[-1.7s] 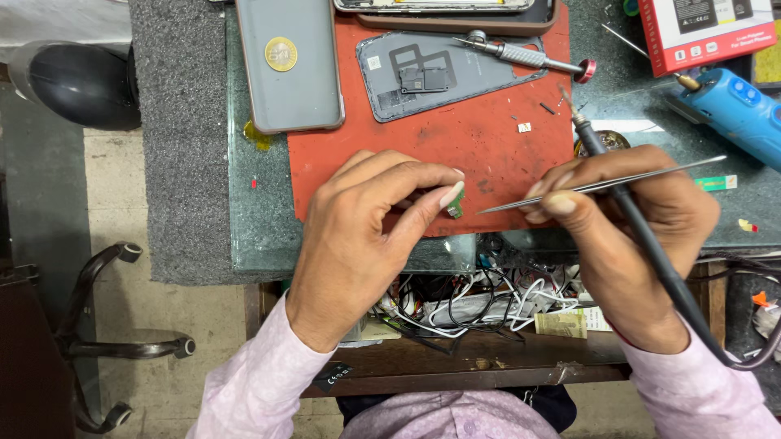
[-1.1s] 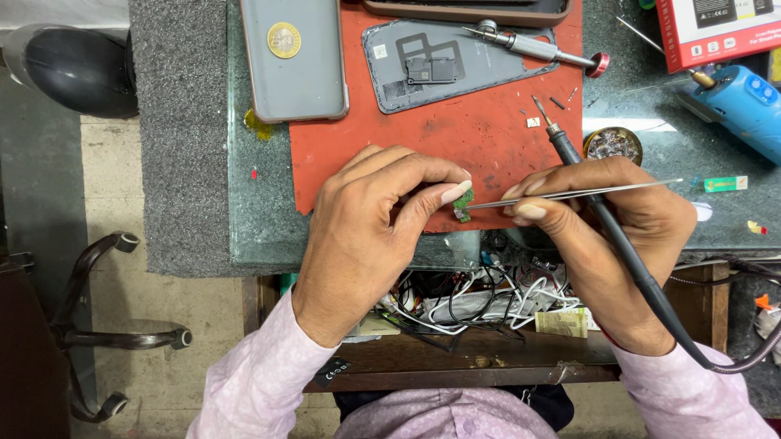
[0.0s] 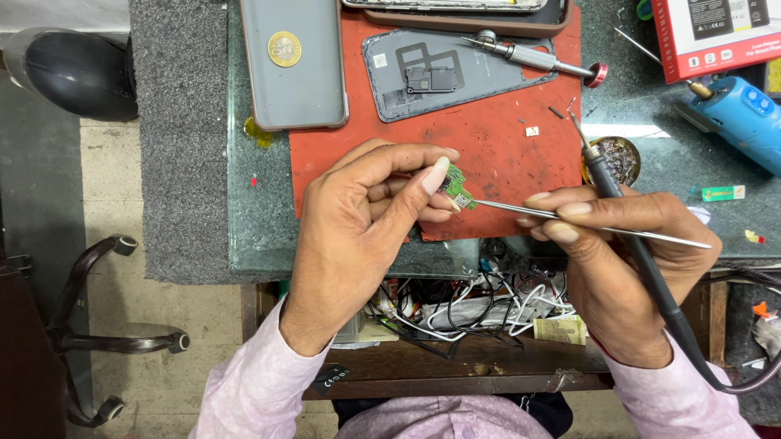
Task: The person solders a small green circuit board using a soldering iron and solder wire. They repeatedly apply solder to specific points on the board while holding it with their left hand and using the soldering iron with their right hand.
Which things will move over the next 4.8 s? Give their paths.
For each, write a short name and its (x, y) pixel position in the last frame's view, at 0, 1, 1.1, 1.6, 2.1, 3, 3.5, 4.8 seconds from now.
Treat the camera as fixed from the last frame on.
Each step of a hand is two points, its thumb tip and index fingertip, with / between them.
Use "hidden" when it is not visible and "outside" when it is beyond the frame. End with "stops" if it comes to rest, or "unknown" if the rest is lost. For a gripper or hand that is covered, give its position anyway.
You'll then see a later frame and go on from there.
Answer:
metal tweezers: (592, 224) (595, 221) (597, 222) (587, 226) (577, 195) (563, 187) stops
black soldering iron: (638, 250) (640, 252) (641, 252) (634, 251) (617, 244) outside outside outside
left hand: (430, 177)/(447, 157) (433, 177)/(446, 160) (433, 177)/(446, 160) (434, 178)/(447, 161) (450, 185)/(449, 165) stops
right hand: (559, 221)/(580, 215) (564, 211)/(584, 207) (567, 212)/(587, 207) (559, 217)/(581, 210) (582, 212)/(573, 177) outside outside (695, 194)/(705, 169)

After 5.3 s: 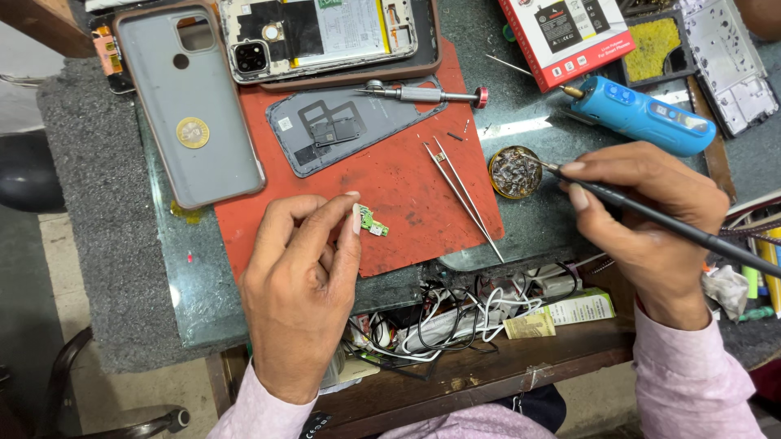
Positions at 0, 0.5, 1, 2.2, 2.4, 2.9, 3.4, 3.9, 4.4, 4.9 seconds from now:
small green circuit board: (371, 222) (369, 218) (368, 213) (368, 213) (368, 213) (368, 213) (368, 213) (368, 213) (348, 224) (348, 229)
black soldering iron: (659, 217) (671, 208) (664, 219) (661, 220) (659, 220) (657, 218) (670, 176) (644, 185) (509, 310) (480, 311)
left hand: (358, 220)/(350, 196) (481, 210)/(456, 156) (528, 200)/(506, 148) (528, 198)/(503, 147) (527, 198)/(504, 146) (528, 198)/(504, 147) (528, 200)/(503, 149) (377, 202)/(369, 173) (351, 232)/(342, 210) (347, 228)/(350, 209)
right hand: (577, 186)/(580, 164) (591, 188)/(597, 169) (569, 183)/(576, 156) (567, 179)/(571, 154) (566, 181)/(570, 156) (566, 180)/(570, 155) (617, 156)/(606, 156) (619, 183)/(614, 172) (454, 273)/(453, 248) (427, 274)/(422, 245)

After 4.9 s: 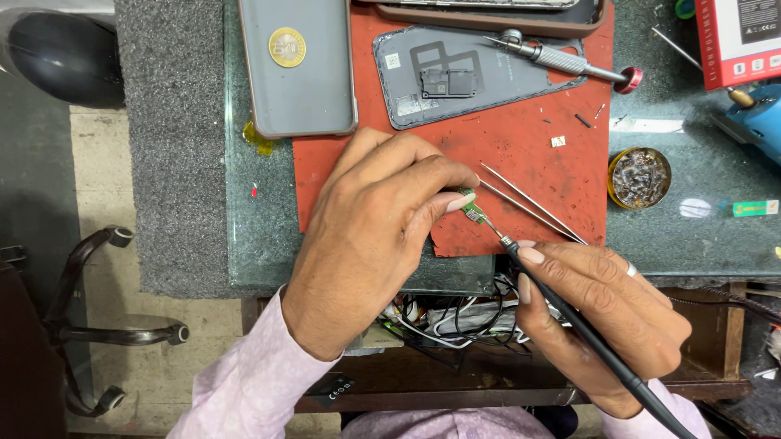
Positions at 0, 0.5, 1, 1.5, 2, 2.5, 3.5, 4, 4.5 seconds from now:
black soldering iron: (589, 334) (577, 324) (578, 324) (580, 324) stops

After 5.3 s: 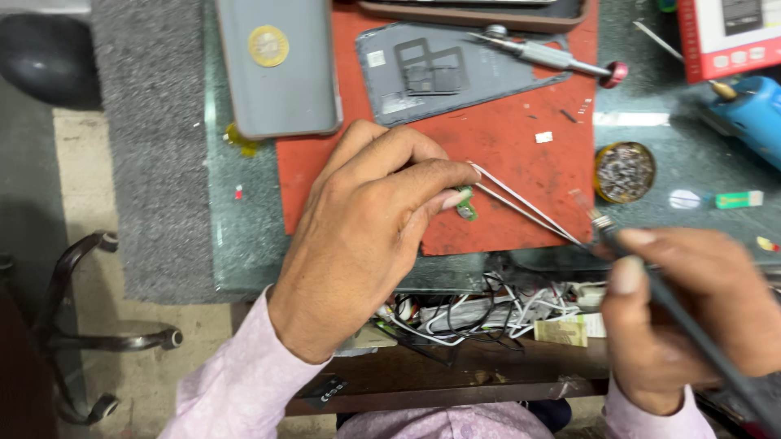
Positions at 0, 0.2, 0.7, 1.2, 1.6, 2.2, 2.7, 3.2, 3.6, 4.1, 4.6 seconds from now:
black soldering iron: (671, 307) (741, 276) (729, 269) (642, 331) (566, 321) (568, 313) (567, 311) (568, 313) (568, 314) (555, 326) (531, 342)
left hand: (455, 196)/(472, 168) (458, 208)/(509, 165) (444, 226)/(475, 179) (427, 222)/(432, 190) (422, 219)/(421, 195) (437, 206)/(431, 188) (433, 205)/(431, 191) stops
right hand: (623, 253)/(639, 238) (694, 233)/(708, 227) (670, 222)/(681, 216) (586, 282)/(595, 246) (495, 260)/(506, 238) (491, 254)/(502, 232) (497, 255)/(508, 232) (492, 253)/(503, 234) (495, 256)/(505, 236) (492, 268)/(507, 250) (494, 285)/(503, 273)

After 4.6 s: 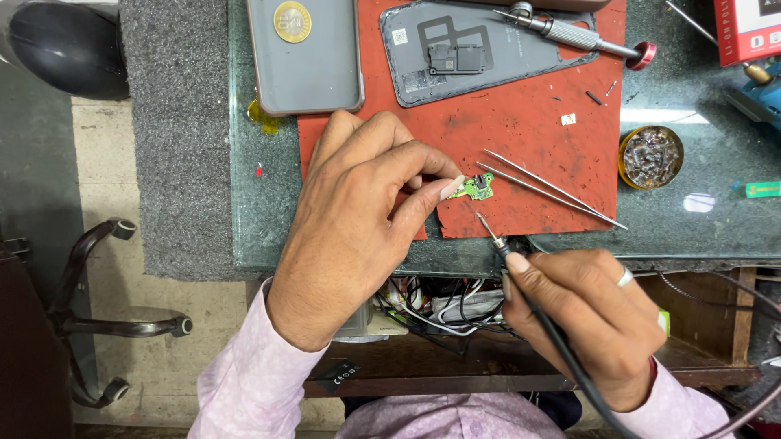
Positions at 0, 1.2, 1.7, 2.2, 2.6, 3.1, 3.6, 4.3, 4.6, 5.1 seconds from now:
black soldering iron: (549, 329) (754, 262) (753, 250) (595, 302) (587, 288) (588, 286) (596, 276) stops
right hand: (511, 273)/(521, 259) (698, 213)/(717, 214) (695, 191)/(709, 192) (525, 248)/(541, 228) (512, 237)/(526, 213) (515, 234)/(528, 211) (517, 233)/(531, 207) (519, 235)/(530, 208) (514, 234)/(525, 207) (512, 236)/(523, 206)

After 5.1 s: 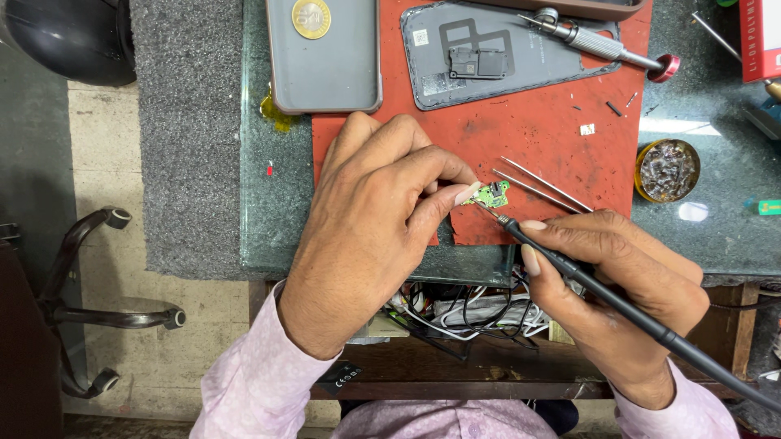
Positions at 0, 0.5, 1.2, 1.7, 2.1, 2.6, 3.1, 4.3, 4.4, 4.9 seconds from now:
black soldering iron: (608, 294) (609, 295) (604, 296) (603, 298) (594, 312) (593, 313) (583, 305) (583, 309) (583, 310) (575, 307)
right hand: (527, 247)/(540, 216) (529, 247)/(541, 220) (524, 245)/(537, 219) (523, 246)/(537, 217) (516, 251)/(534, 226) (521, 254)/(537, 228) (518, 256)/(536, 231) (515, 256)/(536, 233) stops

